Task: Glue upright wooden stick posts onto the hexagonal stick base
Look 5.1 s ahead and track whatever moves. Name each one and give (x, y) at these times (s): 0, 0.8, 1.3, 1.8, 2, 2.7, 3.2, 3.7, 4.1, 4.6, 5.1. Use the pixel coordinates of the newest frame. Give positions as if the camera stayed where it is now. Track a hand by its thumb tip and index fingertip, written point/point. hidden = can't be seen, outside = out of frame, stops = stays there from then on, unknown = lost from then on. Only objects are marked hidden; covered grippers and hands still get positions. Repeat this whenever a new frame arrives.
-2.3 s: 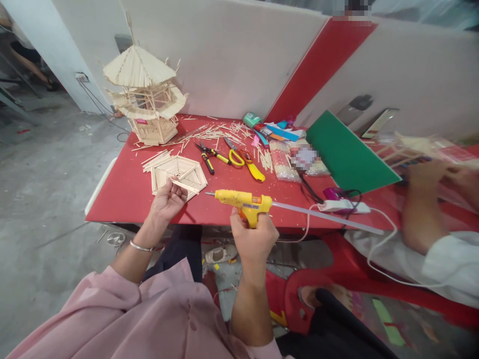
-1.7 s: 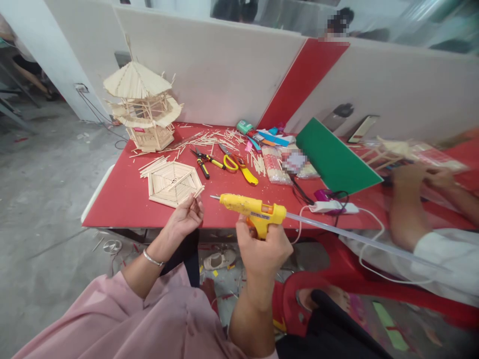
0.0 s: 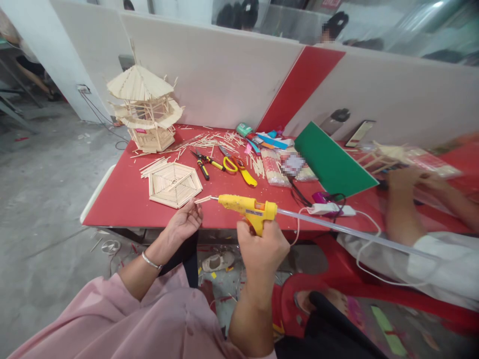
yellow hot glue gun: (249, 209) (247, 210) (244, 206) (243, 197) (238, 199) (246, 203) stops
glued wooden stick post: (202, 200) (200, 201) (199, 201) (185, 190) (183, 189) (192, 169) (187, 170) (209, 177) (211, 167) (197, 157) (196, 159)
left hand: (193, 201)/(192, 200) (194, 203)/(193, 201) (195, 202)/(195, 199) (170, 176)/(164, 173) (172, 173)/(165, 169) (198, 171)/(197, 165) (190, 170)/(191, 165) (188, 167)/(189, 171) (186, 182)/(183, 180) (178, 169)/(181, 166) (180, 167)/(180, 169)
right hand: (251, 220)/(252, 224) (249, 221)/(250, 223) (239, 213)/(247, 215) (243, 206)/(244, 208) (243, 204)/(245, 207) (202, 183)/(203, 177) (187, 175)/(188, 176) (207, 167)/(208, 168) (208, 160)/(210, 159) (194, 154)/(195, 156) (193, 156)/(194, 158)

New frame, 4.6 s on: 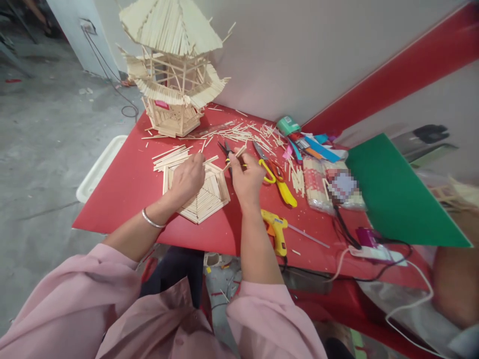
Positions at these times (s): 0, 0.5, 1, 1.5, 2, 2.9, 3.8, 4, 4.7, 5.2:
left hand: (202, 167)/(206, 164) (206, 166)/(206, 168) (208, 167)/(211, 167) (209, 168)/(213, 169) (209, 168)/(212, 169) (209, 168)/(211, 170) (209, 169)/(211, 171) (209, 169)/(211, 171) (210, 168)/(212, 169) (209, 160)/(207, 169)
right hand: (232, 154)/(231, 155) (227, 156)/(225, 157) (224, 157)/(225, 161) (227, 157)/(227, 155) (227, 157)/(231, 146) (228, 159)/(233, 140) stops

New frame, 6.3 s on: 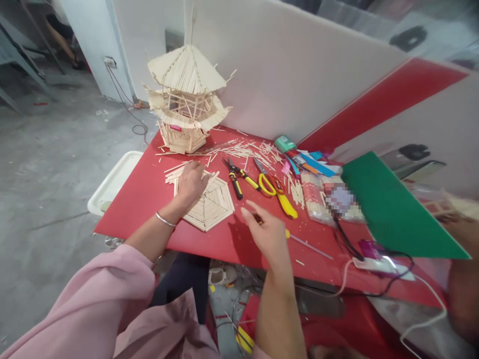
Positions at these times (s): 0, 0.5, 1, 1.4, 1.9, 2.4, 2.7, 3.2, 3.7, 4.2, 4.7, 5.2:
yellow hot glue gun: (287, 234) (274, 233) (275, 232) (273, 230) (272, 231) (293, 228) (299, 231) (307, 235) (318, 240) (307, 241) (405, 305) (391, 297)
glued wooden stick post: (201, 172) (197, 181) stops
thin wooden stick: hidden hidden hidden hidden (215, 163) (258, 214) (253, 215) (252, 219) (253, 216) (279, 243) (330, 298) (322, 291)
thin wooden stick: hidden hidden hidden hidden (217, 165) (260, 217) (254, 223) (254, 228) (256, 219) (281, 247) (337, 308) (328, 300)
right hand: (245, 210)/(247, 202) (284, 248)/(286, 240) (279, 247)/(283, 240) (277, 244)/(284, 239) (275, 240)/(277, 240) (289, 239)/(286, 235) (299, 239)/(287, 236) unknown

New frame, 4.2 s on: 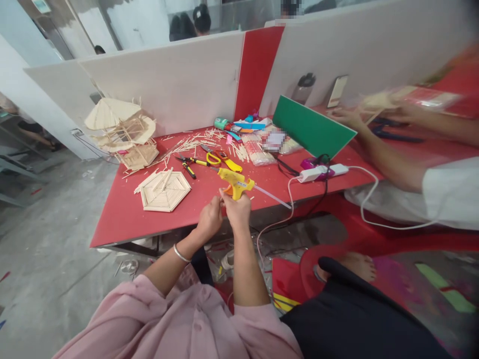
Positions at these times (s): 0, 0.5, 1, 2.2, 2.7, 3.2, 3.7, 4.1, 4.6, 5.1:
yellow hot glue gun: (237, 182) (294, 186) (285, 186) (280, 186) (261, 171) (223, 165) (232, 168) (231, 172) stops
thin wooden stick: (224, 193) (260, 210) (253, 208) (252, 206) (239, 197) (217, 192) (207, 168) stops
thin wooden stick: (225, 195) (260, 212) (251, 208) (249, 203) (234, 196) (215, 190) (217, 172) stops
left hand: (220, 203)/(222, 206) (220, 213)/(203, 195) (241, 202)/(218, 184) (234, 189)/(212, 178) (233, 180)/(237, 182) (220, 190)/(218, 192) (211, 173)/(206, 177) (213, 175)/(208, 175) stops
right hand: (223, 189)/(228, 192) (269, 191)/(273, 195) (263, 190)/(266, 194) (258, 189)/(262, 194) (241, 180)/(246, 181) (217, 176)/(219, 175) (223, 174)/(230, 175) (226, 176)/(236, 177) stops

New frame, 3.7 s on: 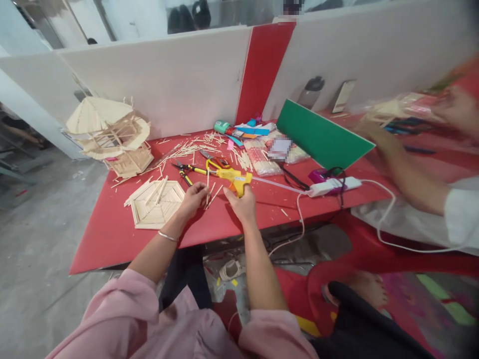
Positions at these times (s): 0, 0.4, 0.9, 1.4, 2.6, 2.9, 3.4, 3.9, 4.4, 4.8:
yellow hot glue gun: (236, 179) (237, 180) (236, 181) (238, 181) (238, 182) (239, 182) (243, 181) (250, 180) (255, 180) (256, 180)
thin wooden stick: (208, 179) (208, 176) (203, 177) (206, 178) (210, 176) (211, 176) (214, 177) (219, 179) stops
left hand: (212, 186)/(207, 190) (214, 188)/(209, 187) (212, 188)/(207, 182) (212, 187)/(206, 185) (212, 188)/(209, 189) (212, 189)/(210, 189) (215, 191)/(213, 191) (216, 195)/(214, 195) (218, 196)/(215, 197) (218, 197)/(216, 198)
right hand: (225, 187)/(234, 187) (228, 188)/(239, 188) (229, 190)/(238, 190) (229, 191)/(238, 189) (234, 193)/(240, 190) (235, 193)/(241, 190) (238, 191)/(244, 190) (243, 190)/(247, 190) stops

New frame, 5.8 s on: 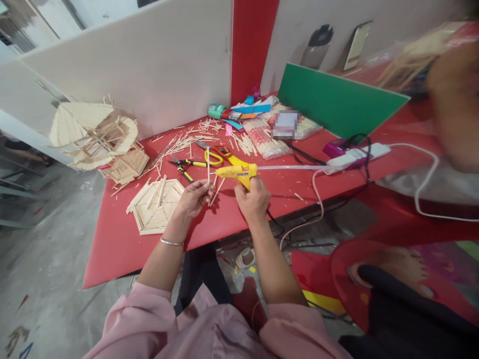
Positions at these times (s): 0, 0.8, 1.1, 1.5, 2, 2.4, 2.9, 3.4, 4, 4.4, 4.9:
yellow hot glue gun: (239, 175) (251, 172) (246, 178) (235, 195) (224, 207) stops
thin wooden stick: (217, 191) (217, 191) (217, 191) (217, 191) (220, 190) (219, 191) (211, 172) (209, 169) stops
right hand: (241, 184)/(243, 183) (245, 180)/(250, 182) (240, 186)/(256, 184) (253, 193)/(260, 192) (215, 193)/(224, 195) (221, 202)/(227, 196) (212, 180)/(214, 179) (209, 176)/(210, 175) stops

